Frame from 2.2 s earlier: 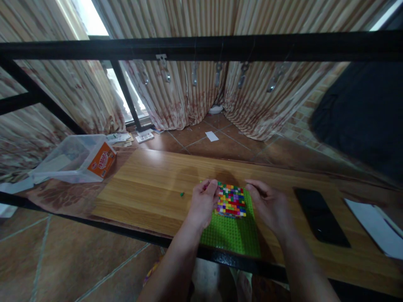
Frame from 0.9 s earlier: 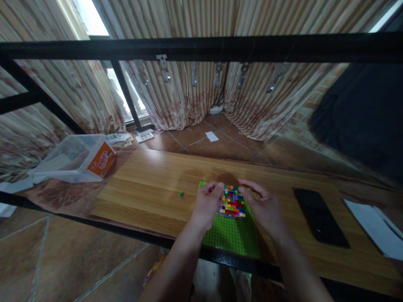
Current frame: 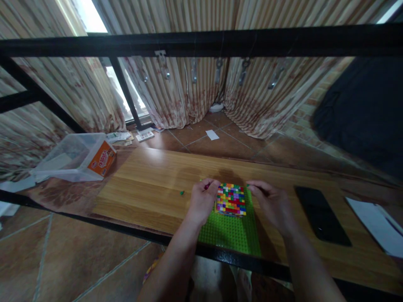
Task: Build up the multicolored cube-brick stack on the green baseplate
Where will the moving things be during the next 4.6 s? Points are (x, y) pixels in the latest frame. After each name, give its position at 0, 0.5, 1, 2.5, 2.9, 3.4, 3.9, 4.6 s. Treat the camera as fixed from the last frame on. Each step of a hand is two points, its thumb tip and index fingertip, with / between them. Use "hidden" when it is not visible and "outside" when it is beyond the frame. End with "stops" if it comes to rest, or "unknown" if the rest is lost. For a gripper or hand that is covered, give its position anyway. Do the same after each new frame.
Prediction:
small green brick: (182, 193) (182, 193) (182, 193) (182, 193) (182, 193) (181, 192) (199, 187) hidden
right hand: (249, 186)/(245, 184) (240, 187)/(239, 187) (240, 187)/(239, 185) (239, 191)/(237, 188) (245, 188)/(245, 189) (240, 188)/(239, 188) (235, 192)/(233, 191) (220, 184)/(216, 187)

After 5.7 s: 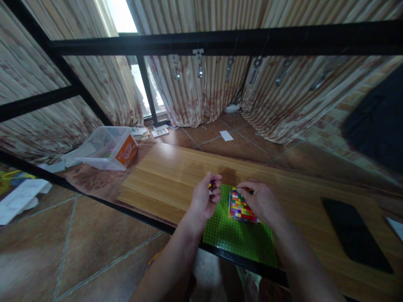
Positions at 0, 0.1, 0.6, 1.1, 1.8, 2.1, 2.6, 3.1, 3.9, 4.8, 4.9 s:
handful of small multicolored bricks: (212, 189) (211, 188) (216, 187) (220, 191) hidden hidden hidden hidden hidden hidden hidden
left hand: (211, 173)/(219, 178) (210, 174)/(218, 177) (211, 173)/(219, 172) (219, 176)/(225, 179) (236, 185)/(231, 195) (231, 182)/(228, 192) (227, 184)/(228, 194) (227, 183)/(227, 194) (230, 180)/(227, 188) (223, 174)/(222, 182) (220, 172)/(220, 180)
right hand: (239, 188)/(234, 192) (239, 188)/(234, 191) (240, 187)/(235, 186) (230, 191)/(225, 190) (234, 189)/(232, 190) (242, 185)/(240, 185) (235, 187)/(234, 191) (235, 187)/(232, 192) (295, 174)/(286, 170) unknown

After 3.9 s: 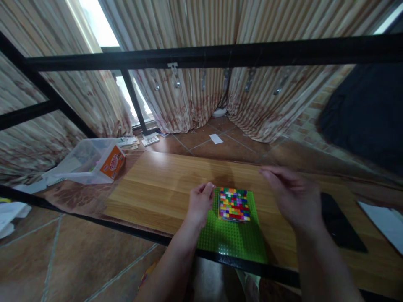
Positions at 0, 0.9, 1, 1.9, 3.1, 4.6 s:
left hand: (216, 183)/(215, 192) (208, 178)/(208, 186) (206, 176)/(207, 184) (296, 244)/(271, 244) (220, 190)/(223, 198) (202, 185)/(212, 179)

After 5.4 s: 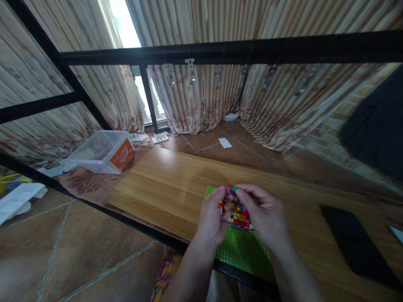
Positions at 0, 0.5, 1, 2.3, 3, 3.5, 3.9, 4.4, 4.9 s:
left hand: (227, 186)/(231, 194) (235, 188)/(232, 202) (215, 182)/(214, 191) (224, 186)/(225, 196) (222, 184)/(225, 192) (219, 184)/(223, 192) (220, 184)/(222, 192) (218, 184)/(222, 192) (223, 187)/(227, 193)
right hand: (236, 191)/(232, 190) (234, 193)/(232, 194) (239, 194)/(238, 194) (235, 193)/(233, 187) (241, 195)/(238, 196) (236, 194)/(234, 198) (235, 194)/(235, 195) stops

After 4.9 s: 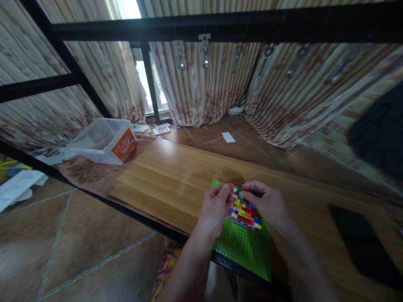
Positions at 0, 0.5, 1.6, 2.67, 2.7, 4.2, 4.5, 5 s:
small orange brick: hidden hidden (246, 193) (222, 184) (222, 184) (244, 192) (245, 194) hidden
left hand: (232, 183)/(236, 189) (218, 178)/(233, 178) (247, 187)/(241, 197) (227, 181)/(222, 192) (226, 180)/(221, 191) (251, 190)/(244, 202) (251, 190)/(245, 201) (228, 180)/(228, 187)
right hand: (241, 192)/(241, 191) (246, 191)/(241, 189) (247, 195)/(241, 185) (251, 192)/(249, 193) (249, 193)/(248, 193) (246, 196)/(242, 195) (250, 196)/(245, 195) (250, 194)/(247, 196)

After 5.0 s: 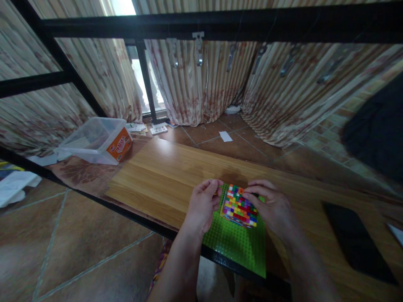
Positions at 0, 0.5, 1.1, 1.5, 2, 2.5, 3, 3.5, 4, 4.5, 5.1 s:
handful of small multicolored bricks: hidden hidden (224, 198) (227, 200) (221, 198) (210, 196) (208, 195) (208, 194) (208, 196) (218, 196) (223, 201)
small yellow brick: hidden hidden (230, 193) (231, 196) (249, 189) hidden hidden hidden hidden hidden hidden
small purple brick: hidden hidden hidden hidden hidden hidden hidden hidden hidden (224, 190) (241, 190)
left hand: (223, 179)/(223, 185) (222, 179)/(223, 186) (220, 180)/(232, 184) (226, 181)/(237, 183) (224, 182)/(232, 182) (214, 182)/(217, 180) (212, 182)/(216, 181) (211, 182)/(215, 180) (212, 182)/(215, 181) (215, 179)/(229, 179) (221, 180)/(233, 180)
right hand: (245, 193)/(242, 194) (240, 191)/(241, 188) (252, 188)/(249, 185) (237, 195)/(231, 192) (250, 191)/(249, 191) (248, 194)/(244, 196) (246, 193)/(244, 190) (247, 191)/(246, 189) (246, 190)/(243, 193) (248, 189)/(242, 187) (247, 191)/(242, 192)

